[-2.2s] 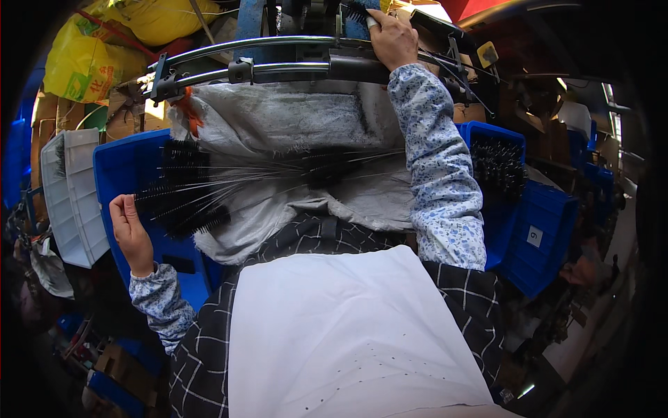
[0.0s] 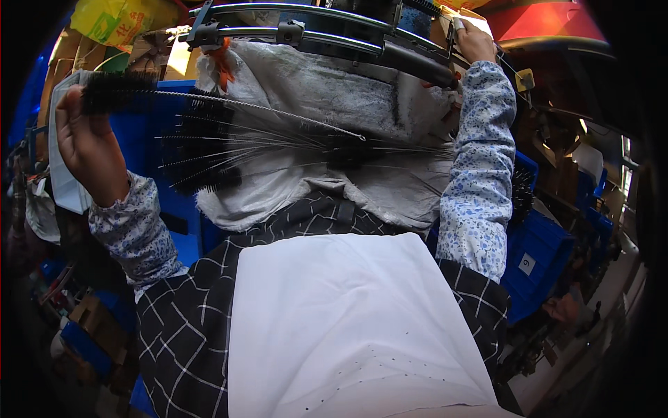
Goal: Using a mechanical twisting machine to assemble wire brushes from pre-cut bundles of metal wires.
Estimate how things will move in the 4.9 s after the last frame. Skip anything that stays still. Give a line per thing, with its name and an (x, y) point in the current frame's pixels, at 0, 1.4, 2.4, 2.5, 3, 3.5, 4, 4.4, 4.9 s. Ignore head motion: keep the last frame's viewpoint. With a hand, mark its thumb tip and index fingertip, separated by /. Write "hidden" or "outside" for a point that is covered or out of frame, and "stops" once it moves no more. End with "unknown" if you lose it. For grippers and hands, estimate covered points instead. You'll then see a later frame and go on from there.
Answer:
black bristle wire brush: (130, 92) (418, 12) (422, 8) (418, 6) outside outside (432, 12) hidden hidden
black bristle wire brush: hidden (186, 144) (93, 133) (92, 132) (76, 150) (92, 125) (171, 69) (314, 98) (419, 9)
sliding machine carriage with black handle: (417, 64) (404, 62) (402, 60) (395, 59) (361, 45) (365, 45) (419, 65) (410, 59) (410, 59)
left hand: (83, 100)/(83, 88) (157, 134)/(156, 142) (39, 146)/(47, 130) (38, 146)/(46, 129) (34, 167)/(36, 154) (47, 134)/(47, 122) (98, 72)/(110, 58) (275, 83)/(278, 83) (157, 157)/(160, 167)
right hand: (460, 25)/(462, 19) (429, 20)/(430, 13) (438, 34)/(451, 21) (433, 30)/(444, 17) (406, 16)/(418, 4) (412, 19)/(425, 6) (470, 35)/(469, 28) (337, 114)/(327, 102) (429, 20)/(433, 11)

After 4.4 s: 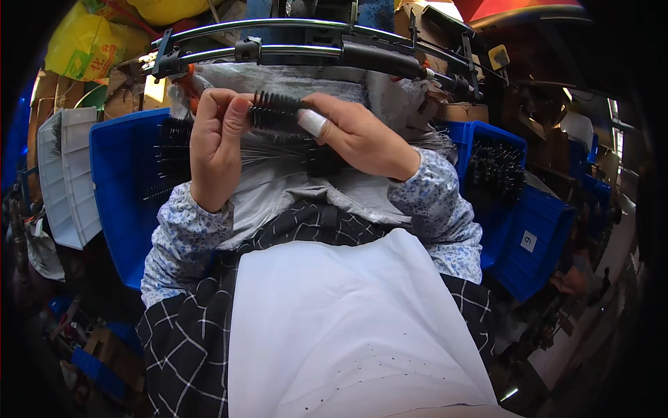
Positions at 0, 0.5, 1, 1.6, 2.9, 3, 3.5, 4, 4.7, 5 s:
black bristle wire brush: (284, 112) (382, 4) outside outside (387, 2) (392, 3) (332, 140) hidden hidden hidden
black bristle wire brush: hidden (175, 186) (175, 186) (65, 172) (98, 168) (109, 149) (267, 103) (388, 10) outside (385, 0)
black bristle wire brush: hidden hidden hidden hidden hidden hidden hidden hidden (141, 189) (72, 218)
sliding machine carriage with black handle: (380, 59) (380, 59) (380, 59) (362, 55) (378, 57) (389, 56) (381, 60) stops
left hand: (239, 106)/(244, 104) (145, 187)/(149, 195) (147, 188)/(148, 196) (27, 202)/(28, 188) (57, 176)/(55, 165) (68, 160)/(65, 146) (208, 87)/(222, 84) (146, 201)/(145, 199) (109, 199)/(114, 196) (49, 230)/(39, 230)
right hand: (307, 126)/(297, 114) (394, 14)/(398, 4) (399, 11)/outside (395, 21)/(407, 6) (411, 20)/(415, 7) (426, 10)/(431, 3) (391, 107)/(382, 88) (400, 20)/(401, 10) (402, 10)/outside (408, 28)/(419, 13)

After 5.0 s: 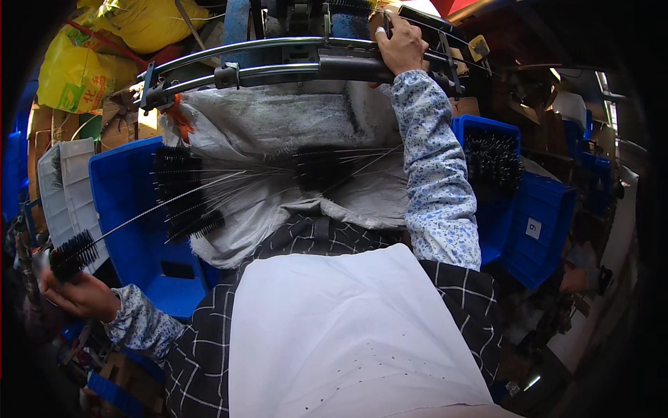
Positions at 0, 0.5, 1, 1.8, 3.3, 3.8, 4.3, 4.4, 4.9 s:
black bristle wire brush: (353, 5) (321, 4) (293, 5) (385, 22) hidden hidden hidden hidden hidden
black bristle wire brush: (77, 252) (83, 246) (96, 229) (155, 152) (345, 6) (328, 5) (291, 7) (298, 5) (364, 6)
black bristle wire brush: hidden hidden hidden hidden (86, 234) (86, 241) (102, 225) (103, 223) (121, 172)
sliding machine carriage with black handle: (351, 67) (318, 65) (279, 70) (367, 67) (345, 67) (324, 66) (277, 69) (284, 69) (373, 65)
left hand: (56, 265)/(47, 265) (69, 248)/(54, 251) (76, 226)/(59, 229) (97, 169)/(104, 151) (52, 255)/(55, 242) (64, 251)/(54, 242) (74, 228)/(69, 217) (69, 232)/(67, 215) (75, 188)/(78, 173)
right hand: (379, 30)/(388, 13) (350, 23)/(359, 5) (319, 20)/(326, 4) (426, 49)/(422, 41) (379, 20)/(389, 4) (354, 22)/(363, 7) (315, 20)/(324, 4) (320, 21)/(330, 3) (401, 14)/(404, 5)

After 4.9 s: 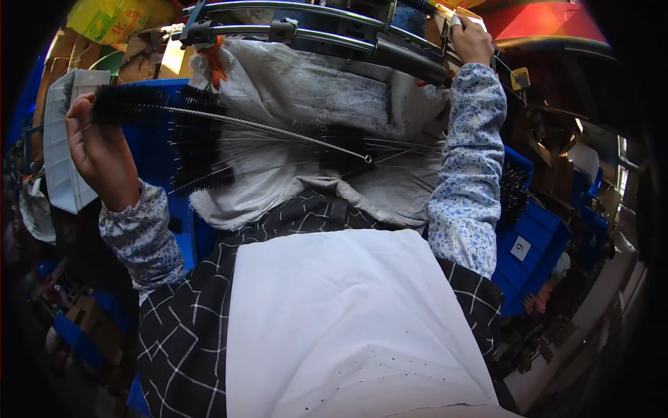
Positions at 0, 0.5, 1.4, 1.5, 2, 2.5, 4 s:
black bristle wire brush: (422, 5) (342, 127) hidden hidden hidden hidden hidden
black bristle wire brush: (138, 106) (297, 84) (408, 5) (404, 5) (408, 2) outside (437, 47)
black bristle wire brush: hidden hidden hidden hidden (76, 166) (75, 168) (197, 74)
sliding machine carriage with black handle: (412, 63) (399, 57) (399, 57) (399, 57) (398, 57) (374, 47) (416, 58)
left hand: (83, 113)/(90, 97) (238, 63)/(252, 63) (169, 146)/(171, 151) (167, 146)/(168, 150) (46, 186)/(43, 179) (60, 169)/(43, 168) (138, 68)/(155, 51)
right hand: (454, 23)/(458, 15) (397, 112)/(384, 90) (419, 16)/(420, 6) (415, 15)/(416, 6) (426, 25)/(441, 10) (408, 17)/(420, 3) (476, 86)/(470, 74)

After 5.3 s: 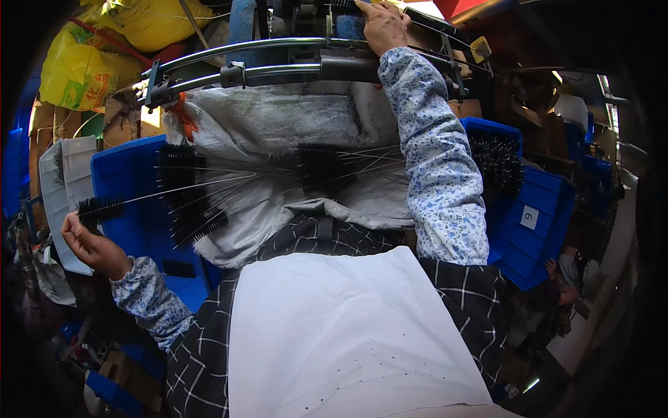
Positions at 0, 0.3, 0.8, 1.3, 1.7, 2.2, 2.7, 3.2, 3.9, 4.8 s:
black bristle wire brush: (345, 3) (353, 5) (320, 4) (307, 6) (366, 8) (313, 161) hidden hidden hidden hidden
black bristle wire brush: (103, 209) (77, 227) (80, 231) (90, 205) (99, 178) (257, 122) (359, 15) (353, 14) (355, 10) (298, 12)
sliding machine carriage with black handle: (350, 67) (351, 66) (315, 66) (301, 68) (374, 66) (358, 67) (358, 67) (358, 67) (359, 68) (283, 68)
left hand: (71, 225)/(75, 211) (61, 235)/(47, 238) (62, 240)/(47, 242) (70, 214)/(54, 212) (65, 201)/(67, 186) (201, 120)/(215, 112) (158, 159)/(166, 152) (170, 162)/(174, 157) (145, 168)/(147, 166) (162, 162)/(163, 159)
right hand: (363, 18)/(363, 2) (381, 28)/(391, 13) (348, 24)/(356, 7) (339, 20)/(344, 7) (402, 12)/(408, 9) (345, 124)/(329, 104) (374, 25)/(377, 13) (370, 21)/(369, 14) (383, 31)/(396, 15) (319, 20)/(329, 4)

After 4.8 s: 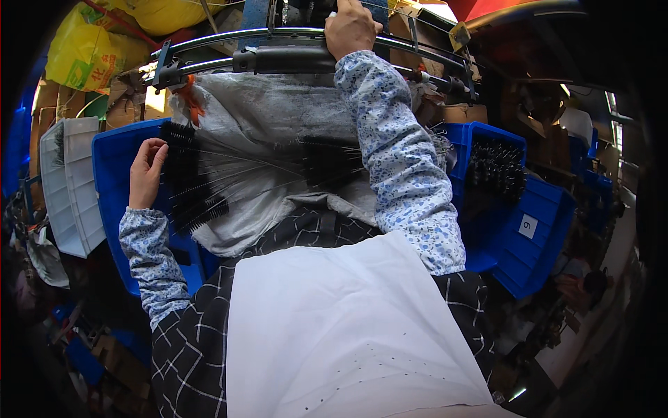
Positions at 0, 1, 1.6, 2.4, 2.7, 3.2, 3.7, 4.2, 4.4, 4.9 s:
black bristle wire brush: (313, 3) (397, 32) hidden hidden hidden hidden hidden hidden hidden hidden
black bristle wire brush: (178, 134) (87, 163) (378, 12) (376, 7) (364, 3) (333, 0) (327, 1) (380, 1) (392, 28) hidden
black bristle wire brush: hidden hidden (178, 133) (145, 126) (76, 154) (64, 178) (80, 159) (112, 127) (159, 104) (353, 14)
sliding machine carriage with black handle: (294, 59) (373, 64) (373, 64) (374, 66) (352, 61) (319, 56) (313, 57) (381, 61) (371, 63) (371, 63)
left hand: (165, 147)/(165, 145) (58, 169)/(64, 156) (148, 129)/(149, 122) (112, 127)/(119, 123) (66, 164)/(48, 156) (58, 186)/(42, 181) (72, 164)/(51, 158) (72, 137)/(80, 120) (108, 109)/(117, 93) (164, 132)/(165, 128)
right hand: (334, 13)/outside (441, 57)/(435, 49) (393, 26)/(394, 15) (394, 21)/(402, 3) (384, 22)/(394, 7) (356, 16)/(366, 0) (351, 17)/outside (418, 15)/(419, 10) (438, 52)/(431, 47) (372, 34)/(373, 19)

